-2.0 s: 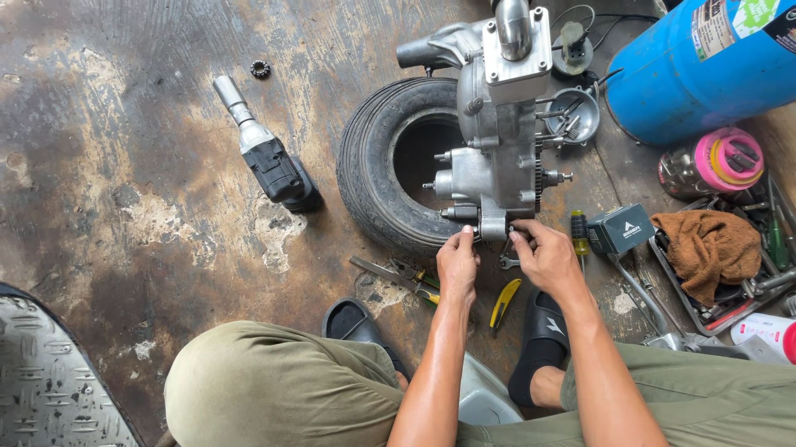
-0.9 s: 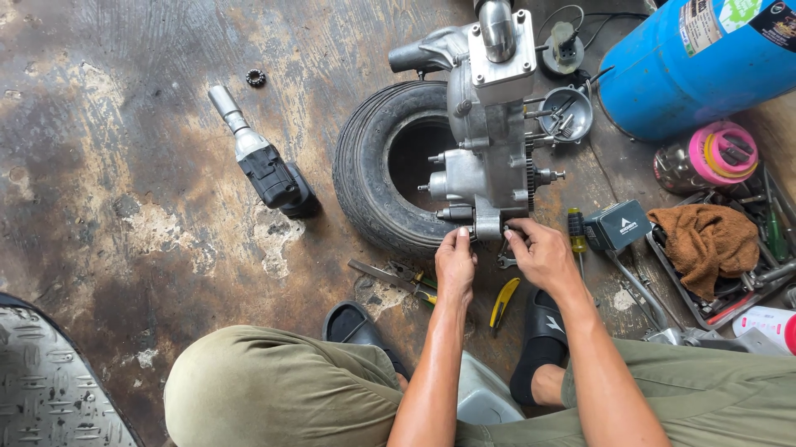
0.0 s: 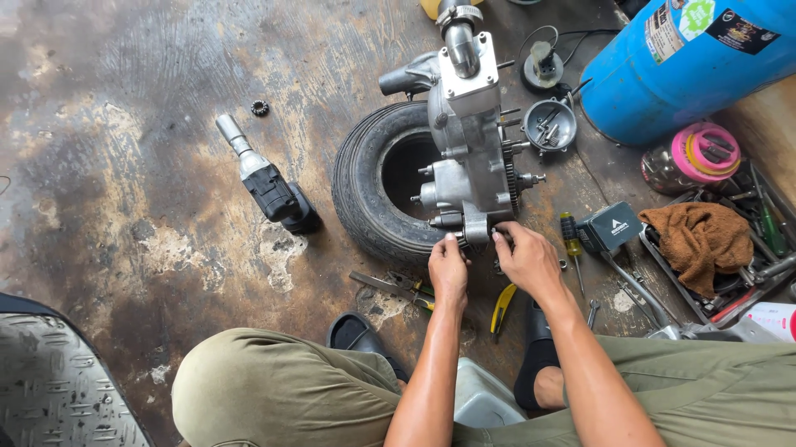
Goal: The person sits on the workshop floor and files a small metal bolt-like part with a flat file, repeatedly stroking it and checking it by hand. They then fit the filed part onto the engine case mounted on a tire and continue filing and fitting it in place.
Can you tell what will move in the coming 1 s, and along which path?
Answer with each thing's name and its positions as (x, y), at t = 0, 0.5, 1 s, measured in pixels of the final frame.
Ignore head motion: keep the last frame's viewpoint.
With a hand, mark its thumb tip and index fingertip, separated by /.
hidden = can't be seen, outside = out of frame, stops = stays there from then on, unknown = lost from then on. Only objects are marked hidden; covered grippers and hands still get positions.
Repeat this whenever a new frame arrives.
left hand: (450, 237)/(459, 242) (439, 233)/(459, 240) (525, 256)/(526, 254)
right hand: (501, 238)/(500, 230) (520, 244)/(501, 220) (537, 248)/(533, 246)

